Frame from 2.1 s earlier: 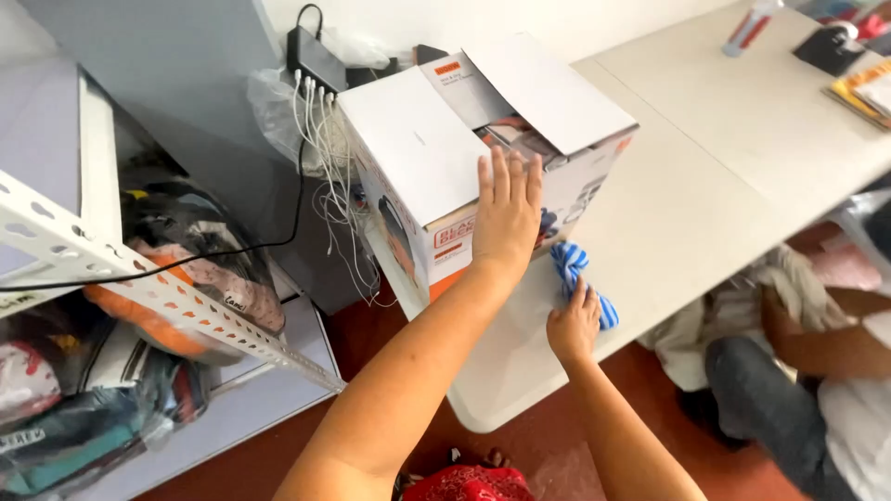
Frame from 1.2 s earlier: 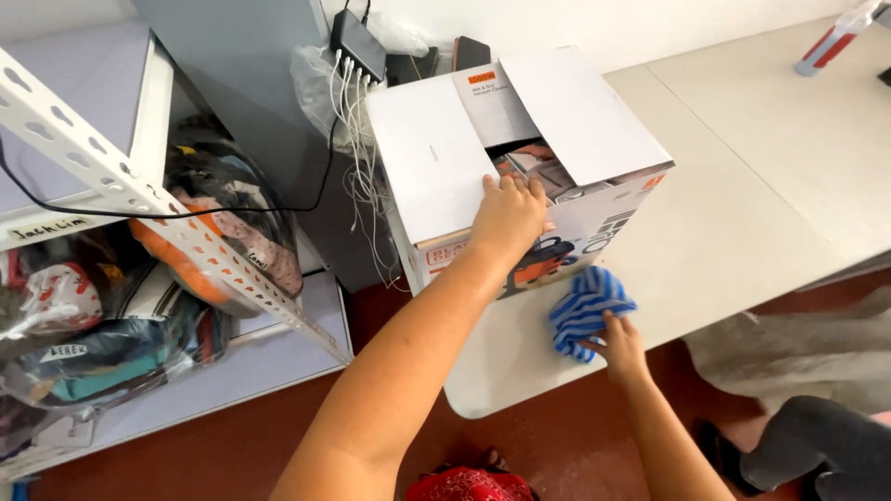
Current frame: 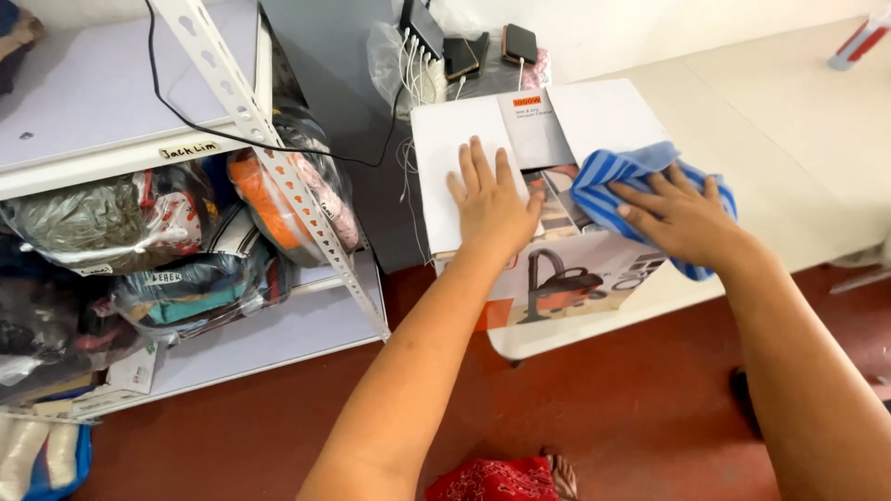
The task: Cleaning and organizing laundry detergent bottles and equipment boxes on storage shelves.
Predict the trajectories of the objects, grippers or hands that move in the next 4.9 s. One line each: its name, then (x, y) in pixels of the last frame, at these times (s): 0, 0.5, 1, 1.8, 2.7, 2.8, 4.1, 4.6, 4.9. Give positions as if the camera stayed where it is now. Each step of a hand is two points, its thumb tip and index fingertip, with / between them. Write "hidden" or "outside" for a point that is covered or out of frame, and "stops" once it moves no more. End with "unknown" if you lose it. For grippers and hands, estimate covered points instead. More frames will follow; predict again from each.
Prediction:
white Black+Decker vacuum cleaner box: (546, 202) (560, 202) (554, 201) (550, 197) (577, 199) (577, 199) (581, 197) (578, 178) (562, 170)
blue striped cloth: (643, 198) (613, 133) (585, 94) (611, 199) (602, 125) (606, 129) (649, 251) (690, 214) (636, 247)
left hand: (542, 194)/(496, 152) (548, 209)/(506, 164) (533, 210)/(498, 167) (537, 188)/(507, 191) (577, 265)/(554, 190) (581, 261)/(555, 180) (642, 222)/(607, 192) (645, 239)/(601, 179) (630, 223)/(592, 184)
right hand: (626, 204)/(617, 182) (586, 158)/(569, 134) (588, 111)/(586, 87) (607, 220)/(584, 191) (615, 138)/(615, 110) (627, 150)/(623, 123) (629, 238)/(612, 230) (654, 198)/(665, 186) (650, 216)/(615, 205)

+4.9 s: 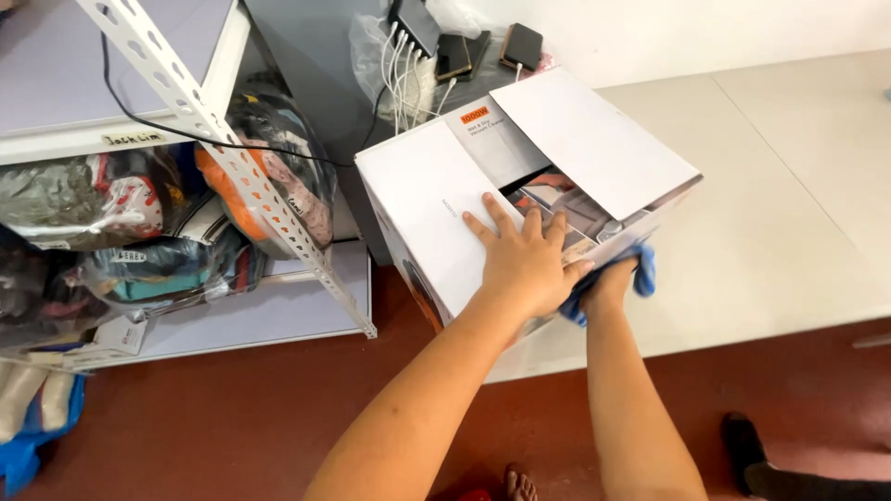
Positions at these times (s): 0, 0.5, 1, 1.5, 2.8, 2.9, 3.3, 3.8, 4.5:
white Black+Decker vacuum cleaner box: (521, 195) (511, 197) (510, 198) (512, 223) (522, 227) (531, 224) (582, 216) (612, 218) (591, 210)
blue striped cloth: (620, 276) (568, 305) (574, 328) (537, 340) (537, 384) (565, 378) (707, 317) (680, 310) (597, 348)
left hand: (588, 264)/(555, 212) (599, 263)/(550, 209) (612, 273)/(547, 210) (567, 231)/(529, 182) (586, 268)/(579, 241) (623, 264)/(599, 234) (706, 245)/(677, 219) (640, 279)/(595, 216) (644, 300)/(591, 216)
right hand: (637, 245)/(604, 226) (485, 297)/(525, 271) (547, 271)/(541, 254) (543, 320)/(543, 301) (554, 340)/(546, 321) (592, 342)/(581, 321) (699, 302)/(691, 275) (612, 300)/(616, 280) (616, 320)/(584, 289)

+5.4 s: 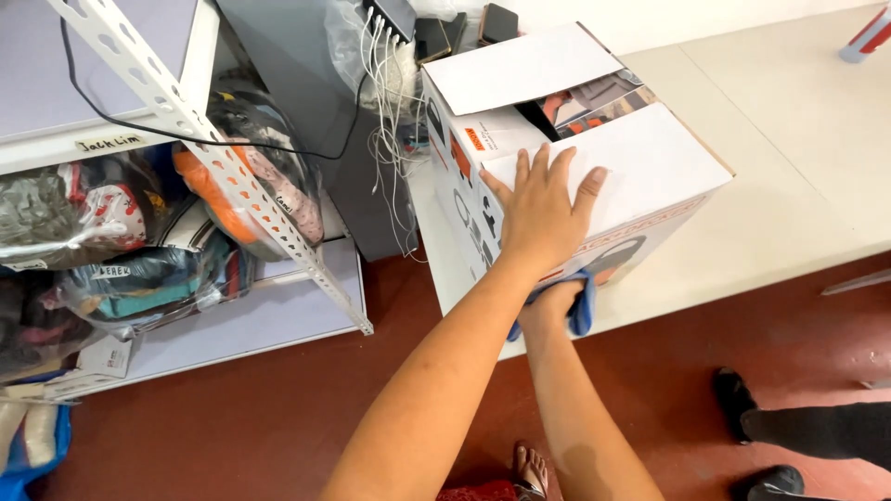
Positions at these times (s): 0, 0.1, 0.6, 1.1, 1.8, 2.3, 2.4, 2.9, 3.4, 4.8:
white Black+Decker vacuum cleaner box: (565, 164) (564, 161) (545, 169) (556, 175) (573, 164) (575, 165) (580, 164) (555, 153) (540, 179) (566, 176)
blue striped cloth: (568, 301) (559, 306) (614, 224) (624, 175) (567, 198) (621, 158) (575, 163) (553, 231) (517, 222) (611, 199)
left hand: (600, 174)/(569, 151) (567, 165)/(560, 149) (488, 183)/(452, 151) (490, 189)/(448, 163) (473, 186)/(449, 170) (481, 188)/(457, 170) (478, 186)/(464, 169) (418, 161)/(423, 156) (444, 93)/(426, 73) (489, 195)/(468, 145)
right hand: (608, 267)/(561, 231) (568, 267)/(537, 250) (587, 257)/(575, 255) (609, 196)/(614, 162) (538, 240)/(521, 199) (588, 183)/(593, 142) (554, 193)/(549, 151) (563, 270)/(530, 229) (492, 269)/(512, 224) (606, 237)/(579, 206)

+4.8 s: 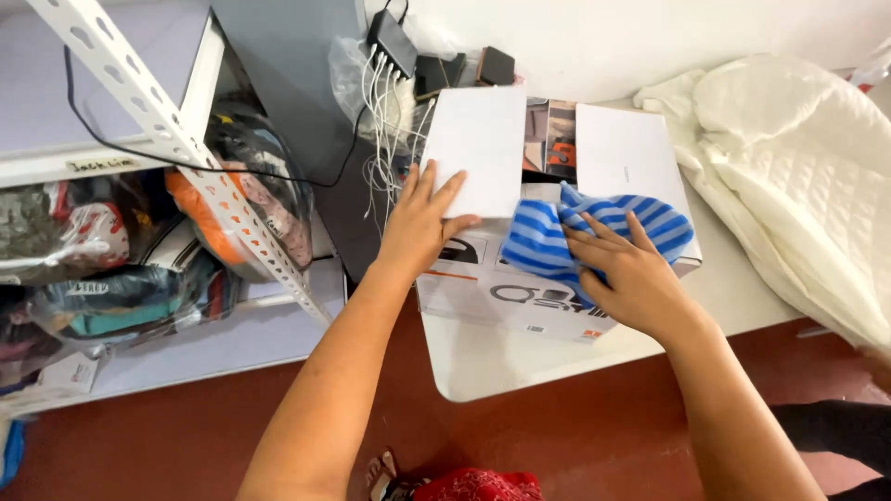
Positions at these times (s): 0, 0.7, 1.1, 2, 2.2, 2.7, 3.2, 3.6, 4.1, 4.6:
white Black+Decker vacuum cleaner box: (551, 212) (544, 197) (547, 197) (559, 218) (558, 207) (549, 199) (550, 193) (552, 200) (555, 197) (534, 191)
blue striped cloth: (592, 237) (531, 223) (530, 215) (642, 237) (590, 238) (608, 222) (610, 218) (564, 227) (528, 285) (626, 250)
left hand: (478, 222)/(462, 174) (457, 196)/(448, 155) (467, 203)/(456, 162) (523, 214)/(494, 168) (523, 213)/(495, 170) (527, 214)/(493, 165) (523, 214)/(495, 165) (519, 207)/(494, 166) (478, 249)/(488, 172) (533, 275)/(505, 216)
right hand: (585, 272)/(562, 241) (515, 245)/(506, 216) (458, 230)/(462, 227) (630, 252)/(631, 233) (551, 246)/(550, 230) (604, 225)/(612, 208) (617, 218)/(617, 206) (529, 238)/(545, 207) (489, 295)/(527, 277) (643, 229)/(612, 215)

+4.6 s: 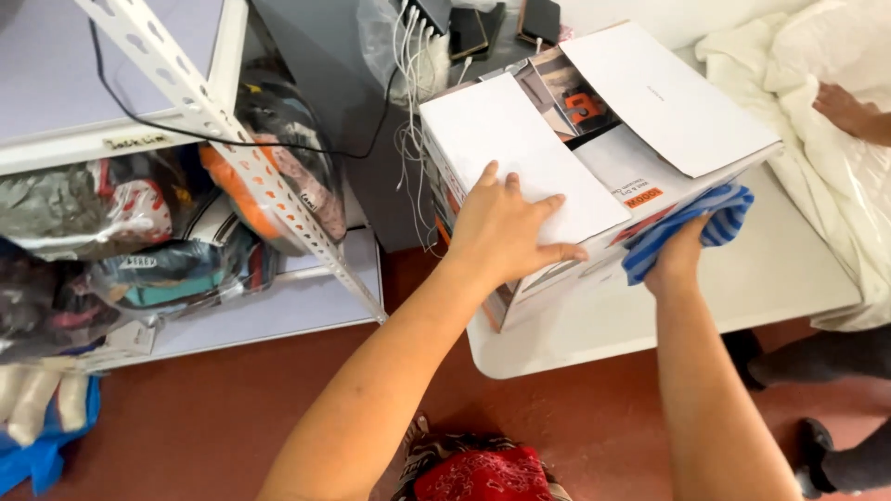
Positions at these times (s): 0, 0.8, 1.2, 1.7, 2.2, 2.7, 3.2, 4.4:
white Black+Decker vacuum cleaner box: (590, 170) (616, 164) (607, 156) (612, 161) (597, 169) (585, 172) (578, 183) (645, 174)
blue striped cloth: (688, 228) (651, 237) (696, 203) (577, 292) (636, 234) (607, 205) (574, 176) (529, 148)
left hand: (589, 267)/(555, 198) (614, 248)/(575, 166) (602, 257)/(572, 164) (625, 235)/(577, 161) (495, 126)/(537, 116) (568, 172)/(562, 137) (519, 186)/(506, 123) (533, 209)/(450, 158)
right hand: (711, 205)/(671, 188) (632, 239)/(636, 218) (697, 187)/(664, 164) (582, 270)/(547, 252) (596, 257)/(621, 220) (537, 246)/(546, 207) (520, 213)/(517, 215) (485, 208)/(464, 162)

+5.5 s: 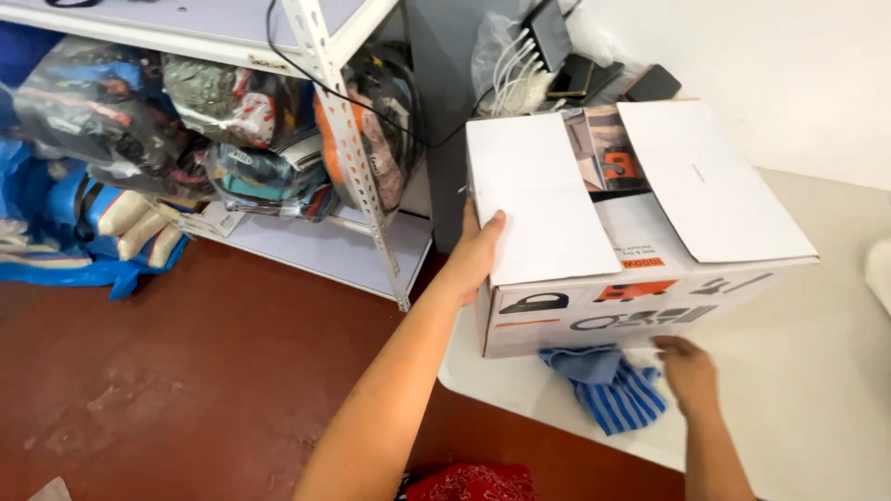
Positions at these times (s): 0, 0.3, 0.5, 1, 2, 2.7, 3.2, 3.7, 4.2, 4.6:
white Black+Decker vacuum cleaner box: (626, 225) (631, 222) (628, 225) (617, 229) (577, 247) (397, 276) (176, 363) (98, 411) (95, 350) (138, 287)
left hand: (502, 213)/(475, 199) (503, 215)/(476, 194) (499, 219)/(475, 196) (473, 225)/(469, 197) (427, 212)/(456, 221) (256, 281)/(295, 285) (4, 417)/(37, 398) outside outside (25, 319)/(45, 318)
right hand: (674, 347)/(659, 340) (742, 317)/(731, 308) (816, 295)/(792, 269) (823, 286)/(785, 256) (689, 187)/(659, 191) (485, 217)/(474, 228) (281, 302)/(294, 313) (213, 333)/(225, 354) (194, 283)/(204, 309) (219, 242)/(229, 268)

